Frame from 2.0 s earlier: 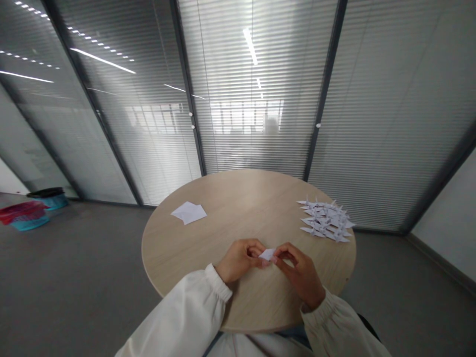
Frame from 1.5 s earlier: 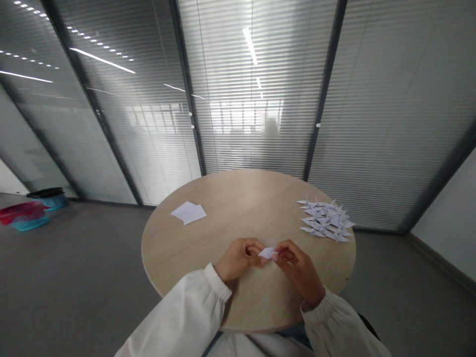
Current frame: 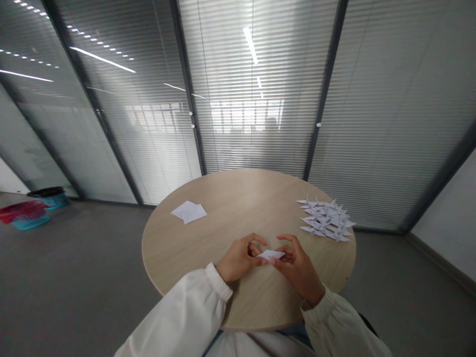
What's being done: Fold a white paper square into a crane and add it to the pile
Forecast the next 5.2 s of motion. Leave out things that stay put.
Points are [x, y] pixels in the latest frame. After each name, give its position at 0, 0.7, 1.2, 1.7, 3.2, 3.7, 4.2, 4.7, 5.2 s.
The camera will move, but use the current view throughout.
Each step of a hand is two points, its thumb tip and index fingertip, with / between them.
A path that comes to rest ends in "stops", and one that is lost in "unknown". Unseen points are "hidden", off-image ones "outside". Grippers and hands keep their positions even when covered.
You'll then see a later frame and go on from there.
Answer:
left hand: [271, 262]/[267, 247] [269, 260]/[265, 238] [263, 254]/[263, 232] [264, 254]/[265, 237] [271, 261]/[272, 260] [273, 261]/[271, 266] [269, 257]/[269, 258] [266, 249]/[269, 248] [270, 255]/[273, 250]
right hand: [272, 258]/[279, 240] [274, 257]/[283, 234] [275, 254]/[284, 233] [276, 255]/[283, 235] [274, 256]/[271, 257] [274, 257]/[270, 259] [277, 260]/[264, 256] [278, 259]/[265, 250] [277, 254]/[273, 250]

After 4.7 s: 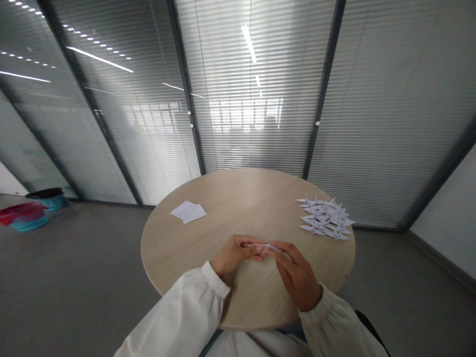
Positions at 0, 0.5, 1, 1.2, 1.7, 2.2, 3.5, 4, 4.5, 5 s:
left hand: [265, 249]/[268, 247] [269, 254]/[272, 249] [269, 254]/[272, 250] [269, 254]/[273, 251] [269, 255]/[273, 253] [271, 255]/[271, 257] [267, 248]/[266, 259] [265, 243]/[268, 254] [271, 257]/[268, 239] [270, 256]/[270, 251]
right hand: [277, 258]/[264, 249] [276, 253]/[272, 249] [277, 254]/[273, 253] [278, 253]/[273, 254] [278, 254]/[275, 256] [277, 255]/[275, 257] [274, 254]/[270, 256] [276, 252]/[274, 257] stops

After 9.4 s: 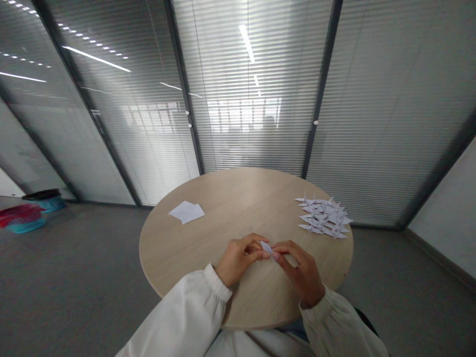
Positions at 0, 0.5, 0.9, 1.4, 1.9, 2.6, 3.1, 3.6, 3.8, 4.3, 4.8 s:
left hand: [268, 255]/[268, 245] [267, 249]/[269, 249] [266, 250]/[269, 253] [267, 251]/[270, 258] [259, 240]/[263, 246] [270, 256]/[267, 233] [269, 255]/[267, 237] [267, 257]/[268, 235] [270, 254]/[269, 235] [271, 257]/[271, 243] [269, 254]/[273, 249]

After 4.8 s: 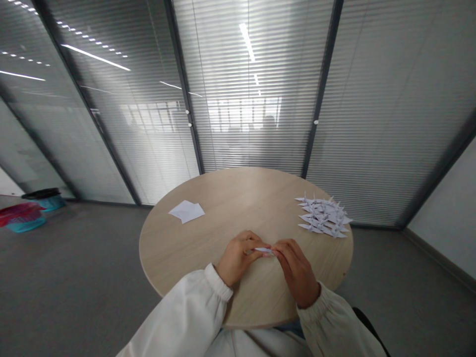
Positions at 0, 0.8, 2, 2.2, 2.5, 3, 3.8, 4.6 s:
left hand: [269, 254]/[273, 249] [268, 246]/[271, 253] [267, 250]/[267, 252] [269, 253]/[269, 256] [266, 249]/[269, 253] [268, 252]/[269, 245] [267, 244]/[264, 238] [269, 249]/[264, 245]
right hand: [278, 251]/[270, 253] [278, 250]/[273, 254] [274, 253]/[272, 257] [271, 255]/[271, 258] [271, 253]/[273, 259] [266, 260]/[271, 267] [266, 261]/[267, 267] [263, 265]/[265, 275]

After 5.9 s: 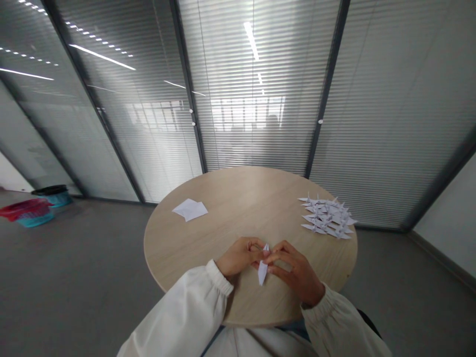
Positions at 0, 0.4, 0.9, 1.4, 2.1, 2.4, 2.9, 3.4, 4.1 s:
white folded paper crane: [263, 266] [264, 266] [267, 269] [272, 263] [272, 260] [272, 257] stops
right hand: [267, 266]/[265, 266] [268, 266]/[266, 267] [266, 266]/[265, 267] [272, 260]/[273, 263] [273, 257]/[274, 257] [273, 255]/[274, 257] [272, 255]/[275, 256] [268, 256]/[270, 256] [269, 259]/[270, 268]

